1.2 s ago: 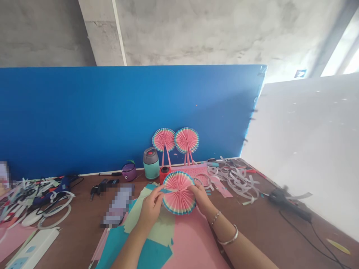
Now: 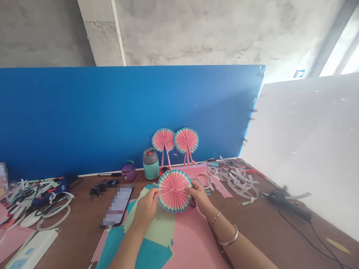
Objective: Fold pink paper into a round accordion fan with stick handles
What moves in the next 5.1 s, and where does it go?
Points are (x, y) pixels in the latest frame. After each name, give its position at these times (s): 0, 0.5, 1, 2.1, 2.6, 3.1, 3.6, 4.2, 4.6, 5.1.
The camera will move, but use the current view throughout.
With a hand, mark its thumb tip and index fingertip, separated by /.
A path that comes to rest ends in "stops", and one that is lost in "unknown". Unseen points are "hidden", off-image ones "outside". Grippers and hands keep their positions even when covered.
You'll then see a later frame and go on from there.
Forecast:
right hand: (186, 189)/(185, 186) (185, 190)/(183, 188) (186, 186)/(183, 188) (187, 188)/(186, 189) (183, 179)/(180, 171) (183, 178)/(180, 178) (185, 174)/(181, 176) (187, 169)/(179, 170) (184, 176)/(178, 166) (185, 174)/(180, 174)

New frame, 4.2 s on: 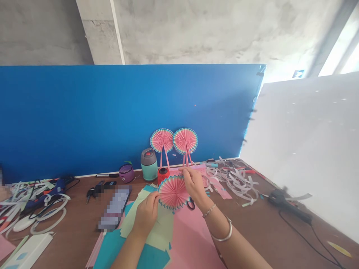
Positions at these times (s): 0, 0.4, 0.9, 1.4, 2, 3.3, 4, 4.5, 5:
round pink pleated paper fan with teal rim: (174, 193) (173, 192) (174, 193) (164, 181) (166, 182) (169, 188) stops
left hand: (157, 198)/(160, 196) (155, 197)/(158, 195) (155, 198)/(159, 195) (150, 194)/(151, 194) (152, 195)/(154, 194) (153, 195)/(156, 194) stops
right hand: (185, 171)/(177, 171) (183, 178)/(176, 168) (184, 175)/(178, 176) (186, 167)/(183, 165) (179, 175)/(178, 174) (172, 187)/(168, 191) (170, 190)/(167, 194) (172, 188)/(170, 191) (176, 186)/(174, 176)

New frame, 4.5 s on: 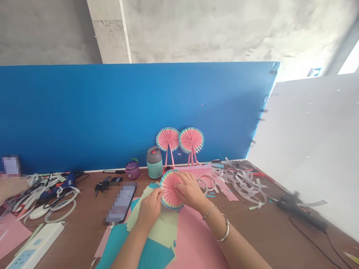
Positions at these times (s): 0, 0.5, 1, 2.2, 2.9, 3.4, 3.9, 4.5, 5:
round pink pleated paper fan with teal rim: (174, 188) (174, 188) (175, 189) (175, 195) (175, 199) (175, 198) (175, 198) (182, 189) (174, 207)
left hand: (160, 194)/(163, 194) (158, 193)/(161, 194) (158, 193)/(161, 194) (166, 196)/(169, 195) (167, 199)/(170, 201) (168, 199)/(170, 200) (167, 199)/(170, 200) (167, 197)/(166, 186) (165, 193)/(163, 185)
right hand: (177, 187)/(175, 190) (181, 185)/(179, 175) (181, 182)/(182, 174) (178, 189)/(179, 186) (177, 194)/(179, 191) (177, 193)/(178, 191) (177, 192)/(178, 189) (188, 183)/(187, 181) (182, 187)/(178, 179)

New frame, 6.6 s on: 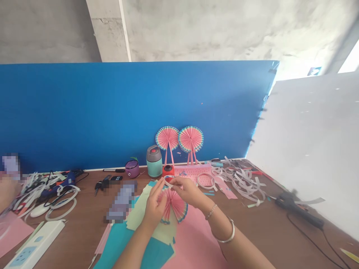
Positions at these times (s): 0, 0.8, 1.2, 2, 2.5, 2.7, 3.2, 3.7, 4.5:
round pink pleated paper fan with teal rim: (173, 205) (172, 203) (172, 204) (170, 203) (170, 211) (170, 211) (172, 203) (147, 201) (149, 199)
pink patterned paper sheet: (193, 173) (193, 173) (193, 173) (202, 152) (172, 179) (179, 192) (199, 172) (183, 195) (186, 197)
thin white tape roll: (169, 182) (194, 179) (195, 180) (201, 182) stops
left hand: (165, 193)/(165, 180) (163, 199)/(161, 187) (160, 193)/(158, 184) (158, 191)/(157, 184) (163, 192)/(164, 186) (163, 196)/(166, 189) (165, 207)/(174, 200) (169, 202)/(171, 197) (174, 212)/(179, 214)
right hand: (174, 186)/(168, 187) (192, 181)/(188, 178) (190, 187)/(186, 184) (214, 159)/(209, 161) (200, 191)/(198, 176) (197, 192)/(189, 185) (203, 186)/(196, 180) (185, 206)/(180, 209) (201, 208)/(194, 207)

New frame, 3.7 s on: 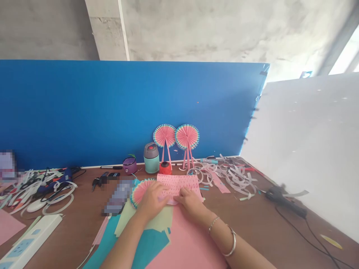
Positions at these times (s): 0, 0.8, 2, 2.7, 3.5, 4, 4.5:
pink patterned paper sheet: (178, 188) (181, 189) (184, 196) stops
left hand: (165, 196)/(167, 192) (170, 205)/(175, 208) (166, 210)/(169, 216) (165, 206)/(167, 213) (182, 210)/(182, 215) (182, 211)/(182, 215) (180, 209)/(180, 213)
right hand: (181, 201)/(176, 203) (196, 202)/(190, 201) (203, 211)/(199, 215) (203, 206)/(207, 212) (202, 209)/(201, 210) (193, 211)/(192, 213) (192, 209)/(196, 213)

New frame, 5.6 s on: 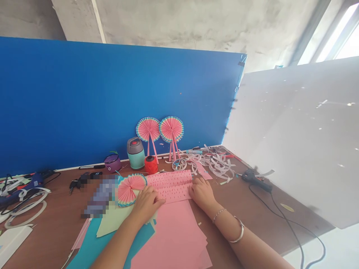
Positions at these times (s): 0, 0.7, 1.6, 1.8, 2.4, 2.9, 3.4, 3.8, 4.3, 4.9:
left hand: (163, 199)/(157, 205) (152, 196)/(156, 200) (166, 199)/(170, 202) (165, 200)/(170, 205) (168, 202)/(170, 207) (167, 199)/(170, 204) (165, 199)/(168, 203) (165, 199)/(169, 203) (163, 202)/(169, 206) (162, 200)/(165, 205)
right hand: (192, 186)/(193, 193) (197, 186)/(195, 186) (184, 196)/(182, 199) (185, 196)/(183, 199) (182, 199)/(184, 205) (184, 195)/(183, 199) (185, 195)/(188, 198) (180, 198)/(180, 201) (192, 199)/(189, 203) (196, 194)/(196, 199)

